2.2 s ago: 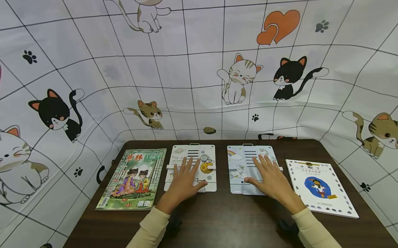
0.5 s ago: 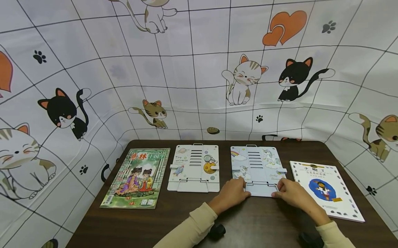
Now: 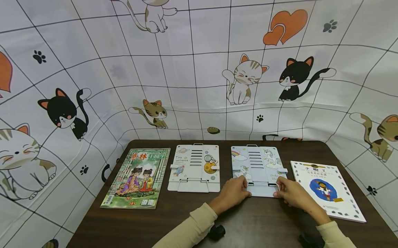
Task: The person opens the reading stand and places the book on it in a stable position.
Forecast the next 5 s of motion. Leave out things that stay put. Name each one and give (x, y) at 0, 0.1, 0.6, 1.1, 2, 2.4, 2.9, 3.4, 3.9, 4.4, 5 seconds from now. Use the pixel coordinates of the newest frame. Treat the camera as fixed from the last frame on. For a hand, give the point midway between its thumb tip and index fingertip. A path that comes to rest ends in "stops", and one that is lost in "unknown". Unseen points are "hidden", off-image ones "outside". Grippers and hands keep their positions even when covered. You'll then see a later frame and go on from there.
light blue unicorn reading stand: (257, 169) (257, 170) (258, 170) (258, 170) (258, 169) (258, 166) (260, 161) (258, 160) (257, 161) (251, 162) (245, 164)
left hand: (246, 190) (246, 190) (246, 190) (238, 169) (232, 165) (230, 156) (233, 150) (233, 148) (234, 142) (235, 136) (241, 133)
right hand: (272, 191) (273, 191) (273, 192) (277, 172) (275, 159) (278, 154) (280, 153) (281, 157) (279, 163) (261, 170) (240, 172)

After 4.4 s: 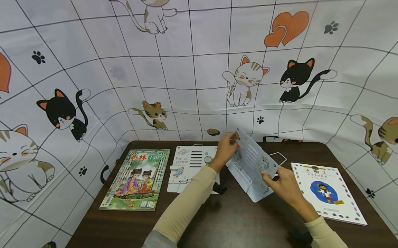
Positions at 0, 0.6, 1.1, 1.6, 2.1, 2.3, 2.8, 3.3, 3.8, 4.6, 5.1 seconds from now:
left hand: (235, 137) (242, 135) (241, 148) (241, 160) (240, 163) (239, 164) (230, 153) (229, 143) stops
right hand: (261, 172) (241, 174) (238, 174) (245, 158) (241, 130) (244, 131) (263, 132) (277, 142) (270, 163) (255, 216) (255, 214)

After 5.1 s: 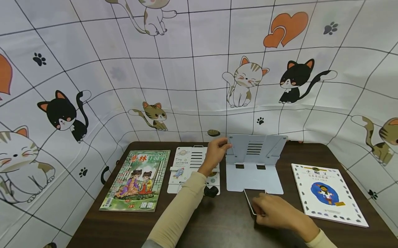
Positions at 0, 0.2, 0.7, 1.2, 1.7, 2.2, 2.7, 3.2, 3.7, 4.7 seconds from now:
left hand: (228, 142) (229, 142) (228, 142) (229, 144) (230, 147) (230, 154) (230, 155) (228, 156) (228, 158) (255, 181)
right hand: (255, 214) (254, 206) (257, 181) (259, 181) (259, 179) (258, 179) (260, 177) (290, 155) (288, 151) (266, 129)

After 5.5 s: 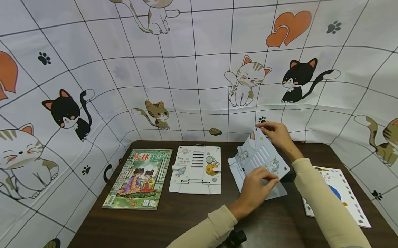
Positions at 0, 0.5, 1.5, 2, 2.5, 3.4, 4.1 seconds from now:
light blue unicorn reading stand: (261, 163) (262, 165) (260, 166) (261, 166) (258, 163) (253, 155) (253, 155)
left hand: (274, 177) (250, 146) (244, 139) (244, 140) (236, 142) (227, 148) (226, 147)
right hand: (257, 127) (276, 143) (274, 179) (275, 178) (281, 170) (278, 146) (277, 145)

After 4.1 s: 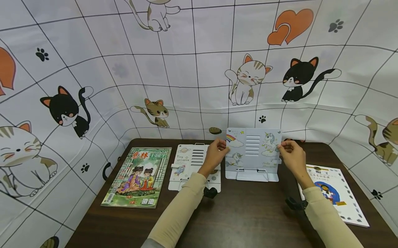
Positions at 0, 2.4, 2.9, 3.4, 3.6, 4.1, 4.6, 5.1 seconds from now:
white book with blue circle picture: (326, 193) (313, 193) (308, 193) (307, 188) (306, 185) (292, 172) (275, 152) (263, 140)
left hand: (226, 146) (286, 189) (283, 190) (279, 186) (279, 181) (269, 161) (252, 145) (240, 137)

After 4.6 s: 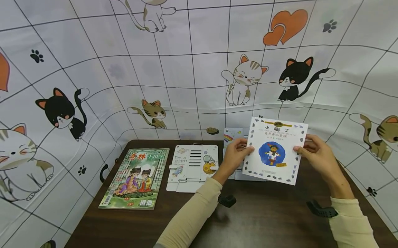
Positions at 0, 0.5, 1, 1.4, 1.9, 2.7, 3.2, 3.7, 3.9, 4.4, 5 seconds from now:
white book with blue circle picture: (272, 152) (260, 140) (253, 133) (252, 136) (251, 144) (250, 151) stops
left hand: (250, 145) (238, 137) (231, 133) (230, 135) (229, 142) (227, 148) (227, 149) (226, 149) (222, 148) (201, 159) (179, 180)
right hand: (293, 141) (280, 130) (271, 124) (269, 127) (269, 135) (267, 142) (269, 139) (270, 139) (268, 139) (229, 163) (205, 186)

